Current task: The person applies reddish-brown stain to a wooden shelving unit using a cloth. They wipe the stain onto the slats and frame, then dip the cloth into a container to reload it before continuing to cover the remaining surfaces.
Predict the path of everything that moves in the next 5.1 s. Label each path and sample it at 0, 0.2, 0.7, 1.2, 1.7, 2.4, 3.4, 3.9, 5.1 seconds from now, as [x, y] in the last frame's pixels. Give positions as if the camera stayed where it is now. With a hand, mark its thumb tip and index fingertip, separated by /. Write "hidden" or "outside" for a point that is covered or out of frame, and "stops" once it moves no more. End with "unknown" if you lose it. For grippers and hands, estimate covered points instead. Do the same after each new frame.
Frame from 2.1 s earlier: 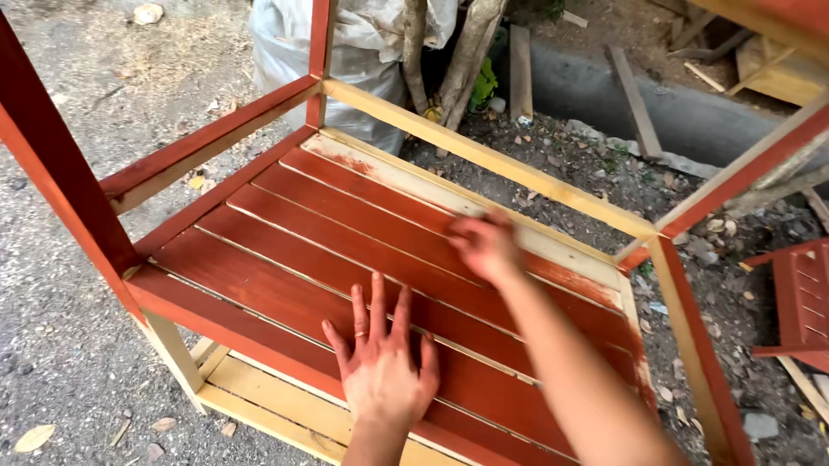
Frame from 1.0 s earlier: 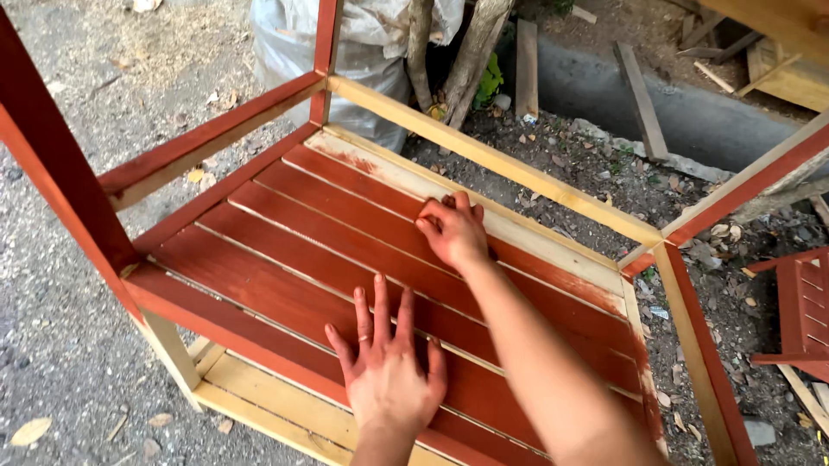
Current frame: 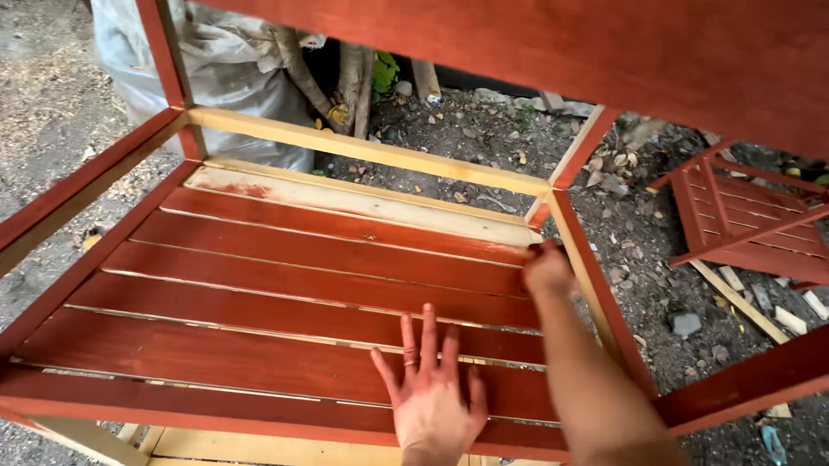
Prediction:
reddish-brown stain-soaked cloth: [541, 252] [534, 251] [526, 234] [498, 236] [395, 218] [420, 222] [507, 235] [292, 201] [396, 212]
left hand: [471, 380]/[448, 323] [468, 373]/[443, 320] [466, 367]/[443, 313] [455, 372]/[430, 325] [456, 360]/[427, 309] [450, 361]/[411, 300] [319, 352]/[262, 315] [315, 351]/[257, 307] [330, 337]/[280, 296]
right hand: [536, 246]/[549, 245] [528, 238]/[544, 234] [515, 236]/[522, 218] [486, 238]/[486, 223] [406, 207]/[415, 206] [419, 222]/[419, 215] [500, 218]/[518, 216] [288, 190]/[306, 180] [387, 227]/[382, 223]

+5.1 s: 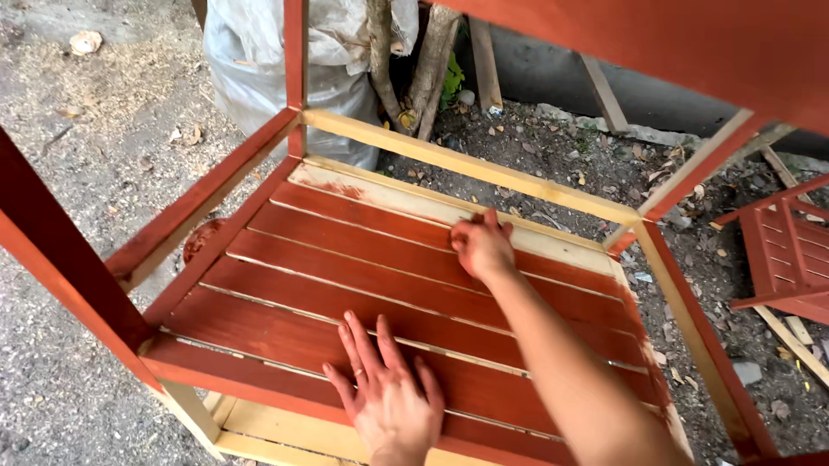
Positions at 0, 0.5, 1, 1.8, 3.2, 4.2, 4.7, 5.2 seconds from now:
reddish-brown stain-soaked cloth: [471, 236] [478, 232] [451, 221] [589, 280] [423, 338] [746, 215] [807, 423] outside
left hand: [416, 359]/[373, 311] [420, 358]/[379, 309] [418, 359]/[376, 308] [394, 360]/[354, 312] [388, 342]/[365, 284] [603, 198]/[673, 10] [538, 382]/[657, 231] outside
right hand: [461, 249]/[456, 244] [464, 245]/[457, 240] [429, 225]/[428, 219] [599, 267]/[600, 259] [408, 323]/[413, 294] [712, 239]/outside [771, 445]/outside outside

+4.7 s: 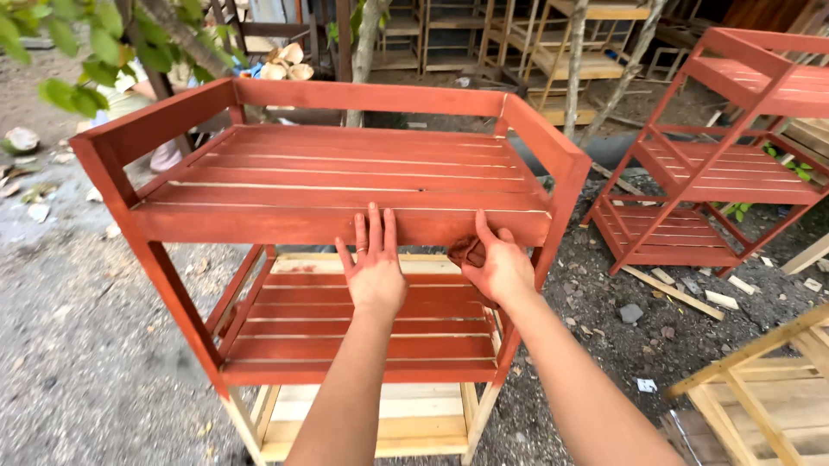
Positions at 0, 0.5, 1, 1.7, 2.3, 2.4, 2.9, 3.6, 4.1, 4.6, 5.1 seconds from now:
reddish-brown stain-soaked cloth: [471, 256] [482, 309] [493, 357] [671, 368] [728, 311] [719, 291] [639, 208] [541, 137] [447, 137] [392, 163] [385, 218]
left hand: [383, 267]/[385, 209] [378, 330]/[384, 266] [387, 384]/[382, 303] [613, 350]/[606, 268] [677, 310]/[659, 245] [666, 292]/[651, 231] [610, 214]/[596, 169] [521, 145]/[498, 116] [439, 141]/[410, 130] [381, 170]/[356, 173] [395, 230]/[382, 246]
right hand: [469, 269]/[482, 208] [476, 326]/[486, 264] [482, 374]/[505, 305] [650, 363]/[724, 289] [710, 308]/[745, 254] [703, 288]/[724, 246] [630, 205]/[641, 177] [534, 133]/[534, 112] [440, 133]/[432, 115] [381, 157]/[365, 150] [373, 214]/[357, 221]

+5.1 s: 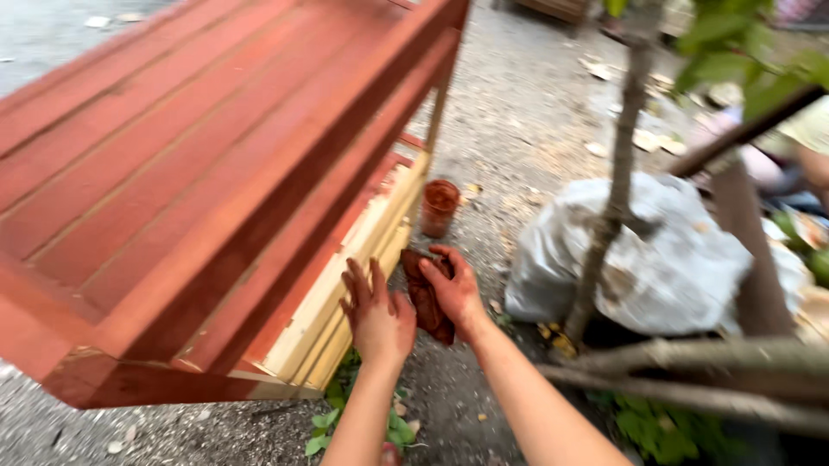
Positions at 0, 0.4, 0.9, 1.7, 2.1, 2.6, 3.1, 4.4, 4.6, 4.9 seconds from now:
reddish-brown stain-soaked cloth: [426, 291] [365, 292] [323, 277] [363, 236] [408, 169] [418, 193] [416, 193] [321, 330] [359, 275] [346, 287]
left hand: [396, 293]/[370, 260] [335, 297]/[306, 272] [297, 285]/[288, 280] [327, 251]/[315, 256] [333, 259]/[326, 272] [333, 266]/[323, 277] [334, 258]/[321, 268] [282, 374]/[254, 376] [293, 352]/[250, 359] [294, 332]/[256, 342]
right hand: [423, 264]/[429, 249] [353, 271]/[359, 258] [316, 284]/[299, 275] [366, 230]/[353, 220] [397, 172]/[398, 166] [400, 175]/[405, 167] [397, 170]/[403, 166] [309, 326]/[302, 314] [343, 272]/[337, 268] [335, 285]/[327, 276]

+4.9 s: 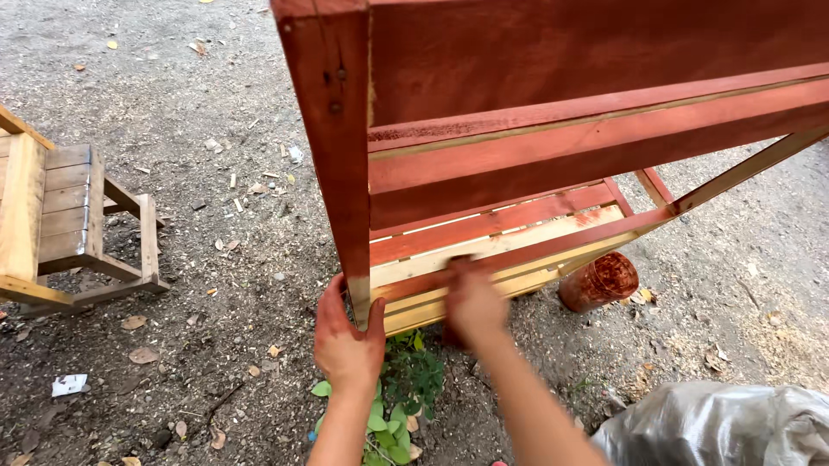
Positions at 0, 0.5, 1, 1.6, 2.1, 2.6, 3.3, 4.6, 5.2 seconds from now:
reddish-brown stain-soaked cloth: [461, 298] [511, 286] [392, 300] [413, 353] [421, 338] [396, 273] [363, 281] [400, 292] [357, 296]
left hand: [380, 299]/[341, 275] [373, 292]/[339, 280] [375, 288]/[341, 272] [374, 324]/[372, 326] [401, 309]/[388, 307] [334, 272]/[332, 262] [300, 275]/[298, 256] [310, 269]/[298, 244] [323, 290]/[305, 262]
right hand: [453, 286]/[452, 270] [492, 257]/[499, 249] [375, 292]/[378, 288] [420, 318]/[405, 307] [455, 315]/[476, 275] [413, 234]/[400, 224] [373, 233]/[355, 223] [403, 246]/[390, 236] [370, 258]/[359, 246]

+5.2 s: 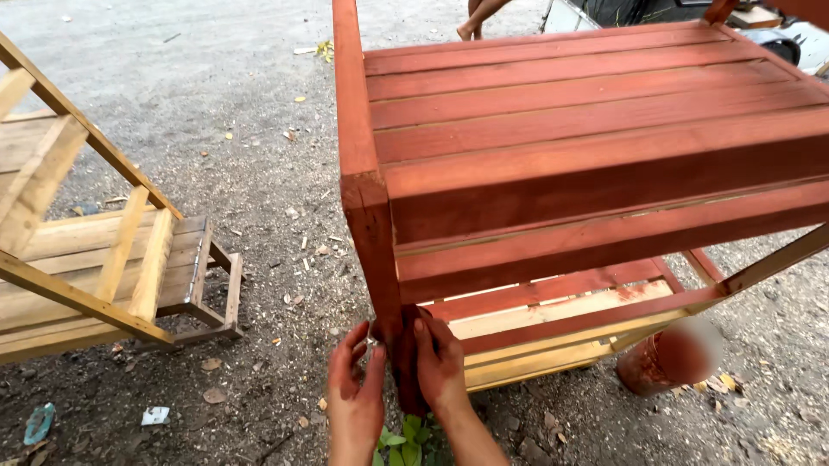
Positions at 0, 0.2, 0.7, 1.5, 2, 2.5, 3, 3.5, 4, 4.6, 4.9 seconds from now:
reddish-brown stain-soaked cloth: [407, 357] [418, 373] [420, 385] [442, 434] [402, 430] [406, 427] [401, 437] [427, 405] [408, 410] [393, 320] [397, 336]
left hand: [377, 349]/[364, 323] [374, 362]/[363, 340] [398, 408]/[382, 390] [427, 412]/[423, 402] [387, 402]/[391, 405] [393, 417]/[393, 409] [395, 436]/[392, 427] [418, 400]/[419, 391] [406, 401]/[402, 385] [407, 323]/[373, 298] [403, 342]/[375, 314]
right hand: [420, 322]/[410, 310] [417, 338]/[415, 327] [419, 362]/[420, 360] [465, 379]/[444, 391] [405, 388]/[405, 345] [408, 403]/[407, 358] [408, 432]/[400, 388] [451, 385]/[450, 353] [420, 388]/[426, 350] [426, 317]/[440, 304] [424, 334]/[434, 322]

